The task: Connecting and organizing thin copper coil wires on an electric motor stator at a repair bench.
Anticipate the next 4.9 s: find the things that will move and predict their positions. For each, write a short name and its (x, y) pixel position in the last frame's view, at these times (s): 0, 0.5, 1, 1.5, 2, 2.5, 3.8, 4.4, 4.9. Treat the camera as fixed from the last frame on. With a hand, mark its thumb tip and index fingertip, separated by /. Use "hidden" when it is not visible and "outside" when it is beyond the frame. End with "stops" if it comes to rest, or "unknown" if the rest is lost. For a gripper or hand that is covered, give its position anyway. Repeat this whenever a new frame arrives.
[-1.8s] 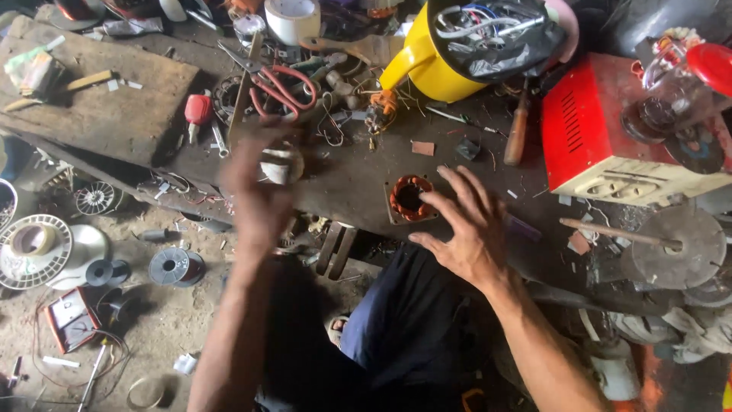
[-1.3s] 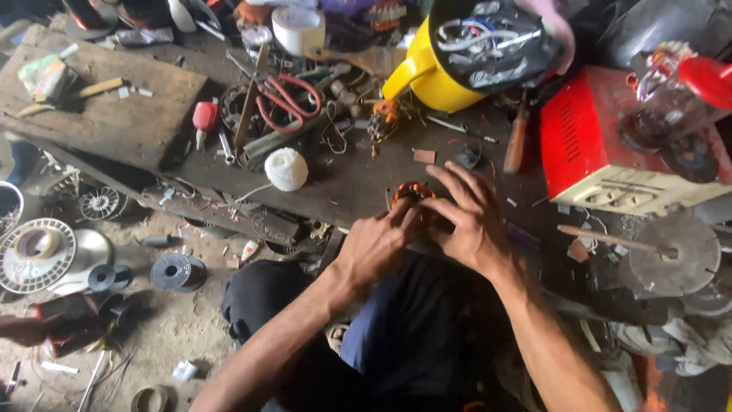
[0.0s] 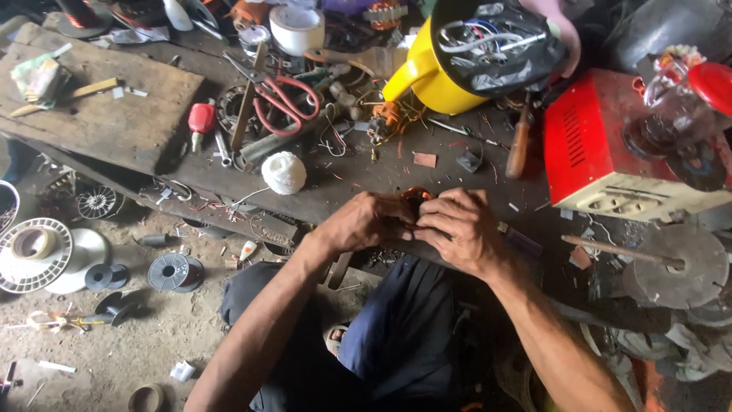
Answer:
copper-wound motor stator with wire leads: (414, 208) (416, 205) (410, 202) (413, 200) (415, 201) (416, 206) (418, 210) (399, 212) (392, 207)
left hand: (413, 235)/(413, 226) (446, 248)/(424, 219) (405, 238)/(414, 218) (410, 232)/(414, 222) (414, 232)/(413, 223) (408, 236)/(414, 203) (210, 177)/(233, 153) (385, 258)/(385, 173) (391, 256)/(396, 159)
right hand: (413, 228)/(420, 225) (451, 227)/(456, 189) (420, 226)/(421, 212) (404, 223)/(420, 217) (415, 225)/(422, 217) (422, 231)/(427, 195) (415, 244)/(417, 167) (450, 197)/(438, 173) (417, 212)/(418, 226)

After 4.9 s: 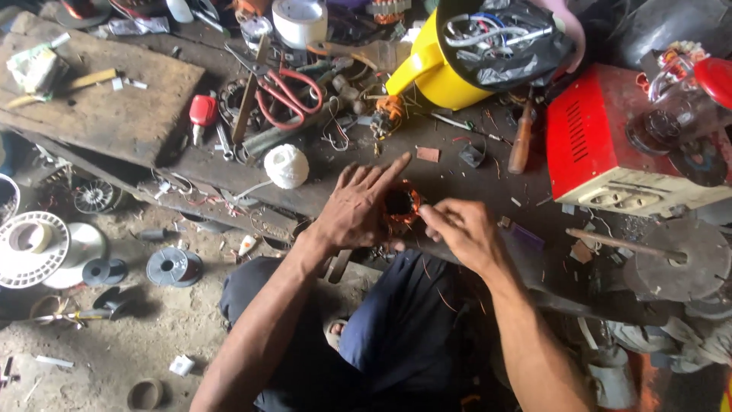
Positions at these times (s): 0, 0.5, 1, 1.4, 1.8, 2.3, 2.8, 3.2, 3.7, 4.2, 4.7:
left hand: (397, 254)/(404, 157) (345, 213)/(368, 182) (424, 234)/(433, 222) (549, 204)/(588, 111) (408, 212)/(414, 204) (418, 223)/(419, 214) (418, 222)/(417, 215) (420, 222)/(420, 214) (418, 220)/(419, 212) stops
right hand: (424, 210)/(424, 225) (458, 255)/(457, 266) (543, 288)/(533, 300) (447, 241)/(447, 229) (419, 229)/(423, 216) (424, 226)/(429, 214) (431, 215)/(431, 214) (430, 215)/(430, 214) (425, 216)/(428, 213) (426, 217)/(429, 216) (425, 220)/(430, 220)

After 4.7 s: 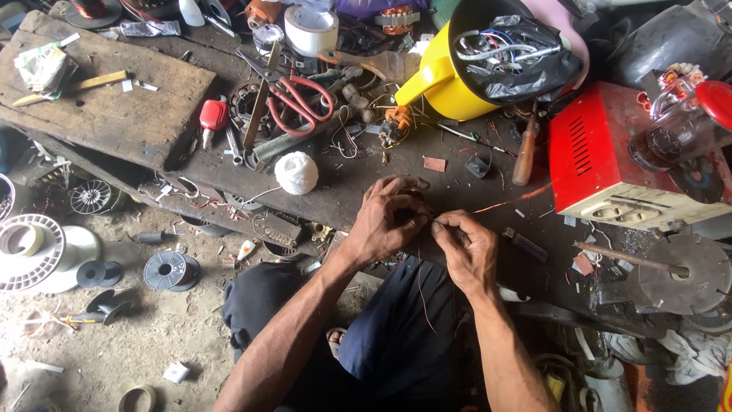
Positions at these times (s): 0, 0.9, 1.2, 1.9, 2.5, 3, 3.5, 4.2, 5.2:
left hand: (426, 222)/(427, 215) (455, 259)/(449, 250) (424, 260)/(425, 255) (429, 276)/(439, 259) (381, 204)/(382, 203) outside/(529, 407) (368, 298)/(382, 298) (404, 198)/(406, 172) (396, 245)/(379, 174)
right hand: (433, 225)/(437, 225) (491, 250)/(493, 247) (518, 264)/(518, 260) (535, 252)/(535, 251) (542, 254)/(541, 251) (568, 277)/(568, 269) (623, 393)/(617, 374) (451, 255)/(440, 237) (417, 198)/(422, 199)

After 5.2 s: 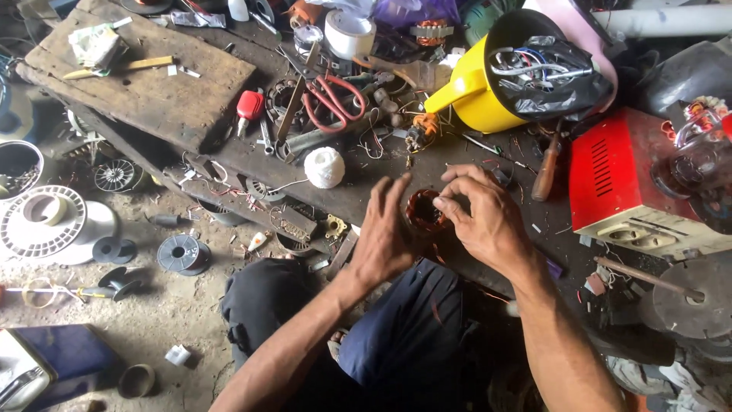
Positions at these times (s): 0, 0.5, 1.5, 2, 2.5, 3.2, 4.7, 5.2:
left hand: (415, 245)/(407, 174) (410, 217)/(414, 200) (420, 210)/(422, 211) (417, 204)/(417, 206) (418, 205)/(416, 195) (429, 216)/(422, 199) (357, 259)/(352, 260) (380, 204)/(401, 163)
right hand: (440, 201)/(445, 203) (500, 143)/(510, 139) (433, 206)/(435, 207) (439, 198)/(440, 200) (450, 196)/(449, 196) (454, 184)/(453, 186) (469, 177)/(463, 181) (472, 192)/(464, 190)

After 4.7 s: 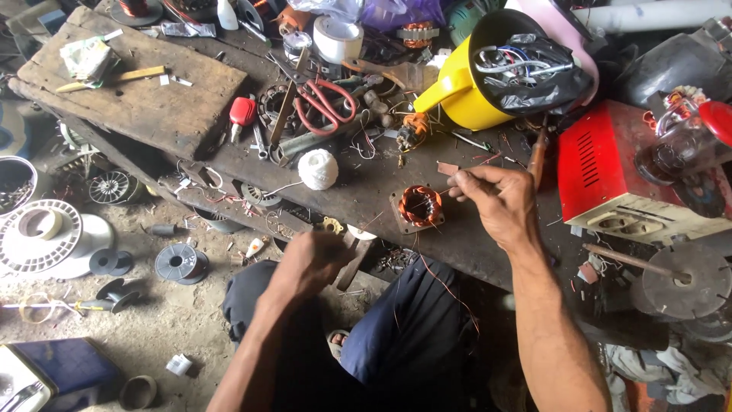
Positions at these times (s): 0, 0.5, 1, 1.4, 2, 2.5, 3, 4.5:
left hand: (352, 258)/(348, 259) (373, 202)/(391, 160) (432, 218)/(425, 222) (444, 200)/(442, 197) (455, 196)/(465, 172) (437, 231)/(441, 225) (431, 225)/(438, 223) (432, 229)/(433, 222)
right hand: (458, 172)/(453, 176) (460, 185)/(453, 184) (476, 198)/(473, 189) (486, 245)/(492, 240) (426, 216)/(425, 212) (465, 232)/(466, 224) (440, 265)/(437, 253) (440, 231)/(440, 232)

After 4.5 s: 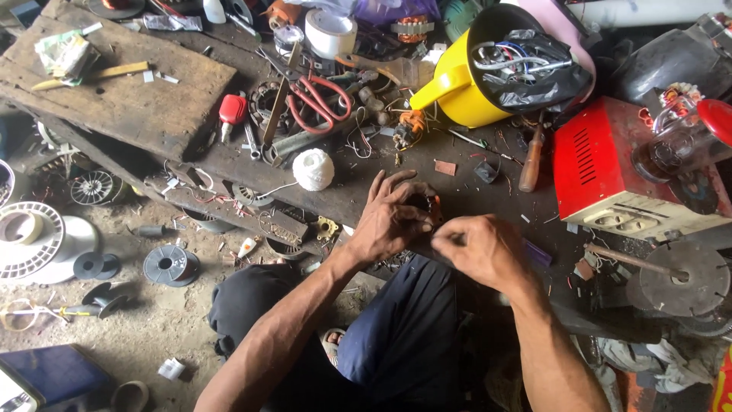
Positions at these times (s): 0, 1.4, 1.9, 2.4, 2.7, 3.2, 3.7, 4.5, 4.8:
copper-wound motor stator with wire leads: (420, 207) (419, 208) (419, 207) (419, 207) (421, 209) (420, 208) (423, 202) (426, 208) (435, 207)
left hand: (431, 231)/(431, 224) (429, 233)/(429, 231) (428, 233)/(429, 230) (431, 232)/(433, 226) (428, 236)/(432, 223) (412, 242)/(413, 220) (382, 193)/(386, 165) (449, 227)/(445, 219) (463, 229)/(455, 228)
right hand: (439, 233)/(439, 234) (435, 234)/(431, 233) (444, 229)/(440, 229) (449, 232)/(445, 242) (459, 223)/(459, 230) (461, 213)/(460, 217) (457, 229)/(454, 222) (482, 257)/(481, 264) (496, 239)/(491, 234)

